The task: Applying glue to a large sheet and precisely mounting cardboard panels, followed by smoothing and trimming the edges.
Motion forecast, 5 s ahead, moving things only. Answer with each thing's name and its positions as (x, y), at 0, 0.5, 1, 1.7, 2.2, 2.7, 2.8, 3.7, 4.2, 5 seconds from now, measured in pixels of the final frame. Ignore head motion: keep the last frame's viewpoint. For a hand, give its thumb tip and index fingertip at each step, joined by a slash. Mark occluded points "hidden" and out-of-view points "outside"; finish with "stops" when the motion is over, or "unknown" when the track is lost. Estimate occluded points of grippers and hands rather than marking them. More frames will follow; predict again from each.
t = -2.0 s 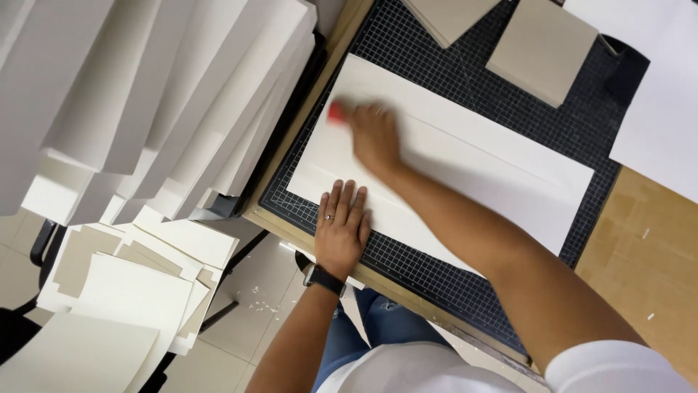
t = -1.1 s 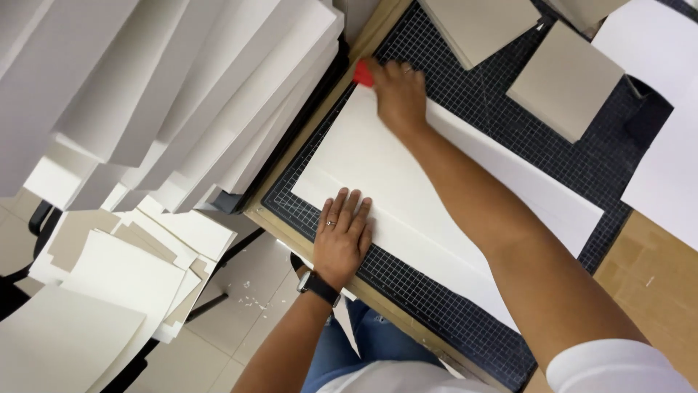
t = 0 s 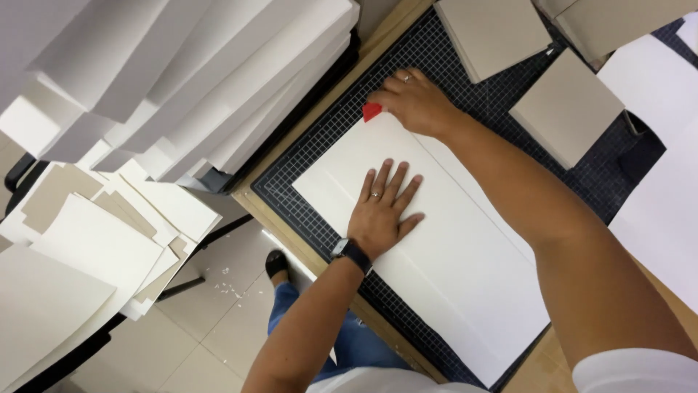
red plastic squeegee: (373, 110) (350, 139) (328, 161) (347, 154) (375, 110) (326, 171) (324, 175) (329, 178) (334, 165) (394, 225)
left hand: (422, 217)/(419, 179) (421, 217)/(420, 178) (419, 220)/(417, 183) (361, 242)/(362, 212) (345, 254)/(349, 223) (335, 259)/(339, 229) (332, 260)/(337, 230) (319, 262)/(326, 236) stops
right hand: (378, 109)/(370, 101) (358, 136)/(347, 131) (340, 152)/(324, 146) (365, 166)/(357, 148) (380, 137)/(379, 111) (340, 177)/(341, 157) (333, 187)/(332, 166) (338, 191)/(339, 173) (343, 187)/(340, 168) (398, 239)/(394, 226)

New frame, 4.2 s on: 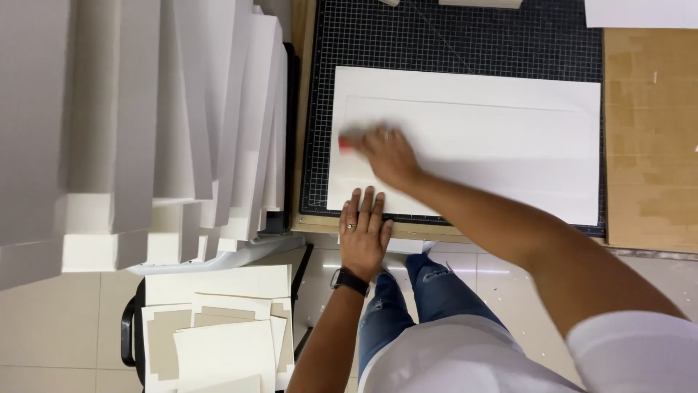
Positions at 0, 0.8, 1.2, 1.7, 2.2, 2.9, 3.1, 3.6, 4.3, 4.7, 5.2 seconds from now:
red plastic squeegee: (346, 143) (425, 150) (375, 149) (549, 151) (586, 121) (602, 108) (573, 140) (561, 125) (578, 96) (442, 150) (391, 124)
left hand: (393, 218)/(382, 194) (392, 219)/(383, 195) (384, 220)/(381, 200) (384, 204)/(381, 191) (392, 191)/(383, 161) (407, 184)/(394, 153) (476, 168)/(468, 132) (499, 166)/(488, 127) (461, 169)/(450, 133) (409, 171)/(396, 140) (376, 181)/(357, 150)
right hand: (365, 153)/(352, 142) (437, 158)/(426, 151) (387, 167)/(383, 150) (540, 162)/(555, 159) (581, 137)/(597, 121) (593, 122)/(624, 97) (574, 157)/(587, 128) (562, 141)/(574, 114) (576, 115)/(588, 90) (460, 168)/(457, 149) (412, 137)/(412, 114)

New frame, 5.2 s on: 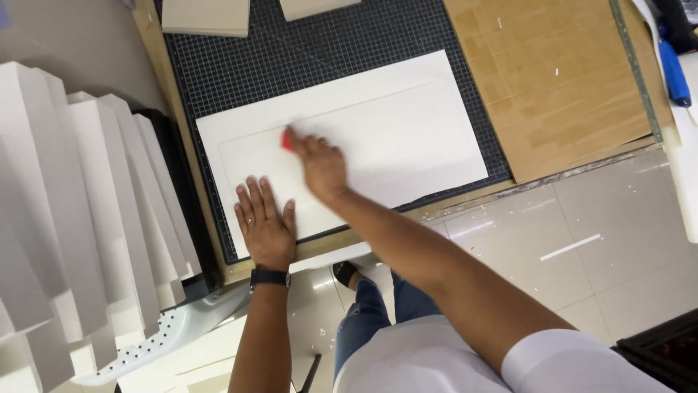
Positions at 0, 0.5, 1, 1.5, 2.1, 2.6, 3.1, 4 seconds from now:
red plastic squeegee: (288, 140) (255, 161) (281, 117) (405, 99) (377, 139) (467, 122) (588, 96) (597, 108)
left hand: (291, 200)/(262, 178) (285, 213)/(253, 191) (282, 214)/(251, 191) (282, 216)/(251, 193) (281, 215)/(248, 192) (281, 214)/(251, 191) (359, 223)/(343, 185) (359, 239)/(357, 212)
right hand: (314, 145)/(304, 124) (284, 168)/(272, 149) (300, 132)/(296, 114) (410, 116)/(417, 105) (372, 162)/(377, 145) (467, 134)/(483, 110) (580, 105)/(611, 81) (445, 218)/(438, 202)

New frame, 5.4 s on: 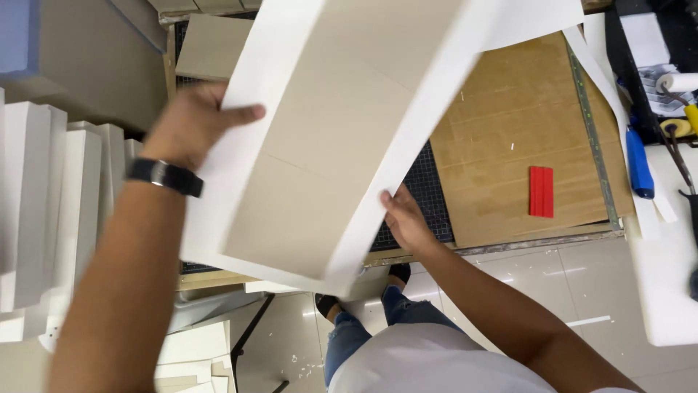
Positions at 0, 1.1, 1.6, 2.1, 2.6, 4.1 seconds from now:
white sheet with mounted cardboard panel: (340, 120) (348, 147) (356, 172) (356, 173) (356, 173) (320, 139)
loose stack of cardboard squares: (299, 35) (299, 35) (299, 35) (299, 35) (297, 32) (205, 122)
left hand: (265, 116)/(258, 102) (315, 175)/(304, 165) (318, 201)/(294, 186) (287, 168)/(269, 158) (296, 67)/(267, 51) (301, 156)/(289, 125)
right hand: (383, 189)/(379, 175) (413, 190)/(415, 182) (421, 212)/(424, 202) (414, 180)/(424, 157) (330, 57)/(343, 37) (319, 166)/(328, 136)

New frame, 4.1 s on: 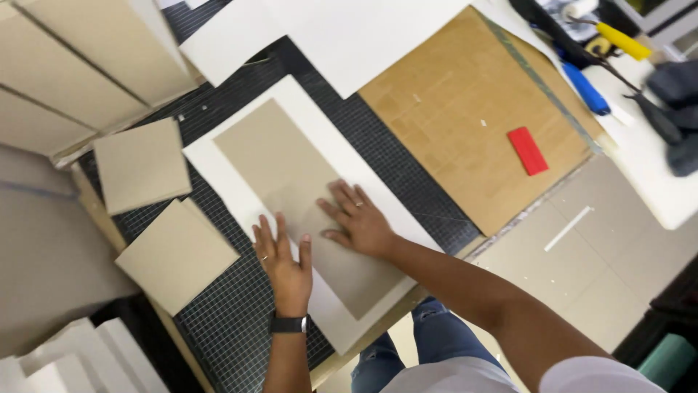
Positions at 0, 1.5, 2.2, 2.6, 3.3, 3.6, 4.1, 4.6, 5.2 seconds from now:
metal L-shaped ruler: (529, 71) (515, 55) (529, 69) (474, 153) (414, 147) (339, 170) (337, 159) (344, 161) (355, 163)
left hand: (305, 238)/(278, 216) (357, 231)/(328, 205) (369, 225)/(334, 197) (375, 222)/(345, 190) (383, 231)/(355, 196) (362, 212)/(341, 186) (348, 165)/(333, 141) (342, 161)/(327, 141) (344, 163)/(325, 142)
right hand: (325, 236)/(319, 204) (530, 121)/(544, 106) (545, 136)/(538, 130) (511, 243)/(499, 225) (465, 247)/(458, 227) (407, 236)/(399, 222) (400, 233)/(393, 219) (414, 249)/(404, 229) (516, 149)/(520, 140)

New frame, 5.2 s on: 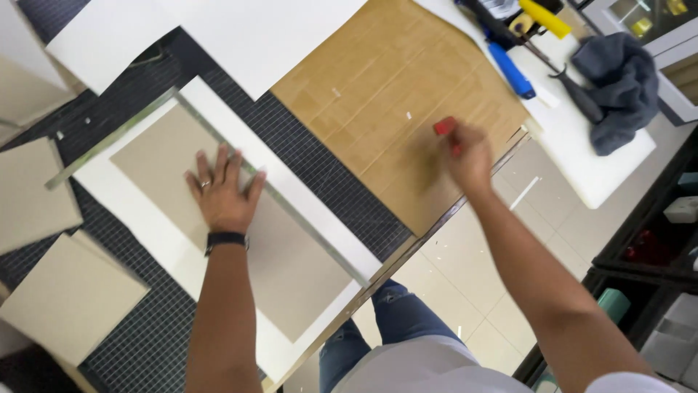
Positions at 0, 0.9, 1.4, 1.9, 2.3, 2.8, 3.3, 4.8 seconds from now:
blue utility knife: (509, 70) (420, 141) (313, 175) (245, 137) (204, 113) (205, 118) (206, 125) (339, 251)
left hand: (262, 174)/(239, 151) (255, 172)/(230, 144) (251, 165)/(227, 141) (234, 154)/(208, 128) (240, 157)/(210, 129) (245, 161)/(212, 129) (243, 165)/(210, 130) (283, 206)/(234, 156)
right hand: (444, 144)/(448, 134) (423, 160)/(421, 150) (317, 182)/(319, 189) (249, 155)/(257, 147) (215, 129)/(203, 101) (217, 133)/(200, 106) (225, 142)/(207, 120) (361, 277)/(346, 247)

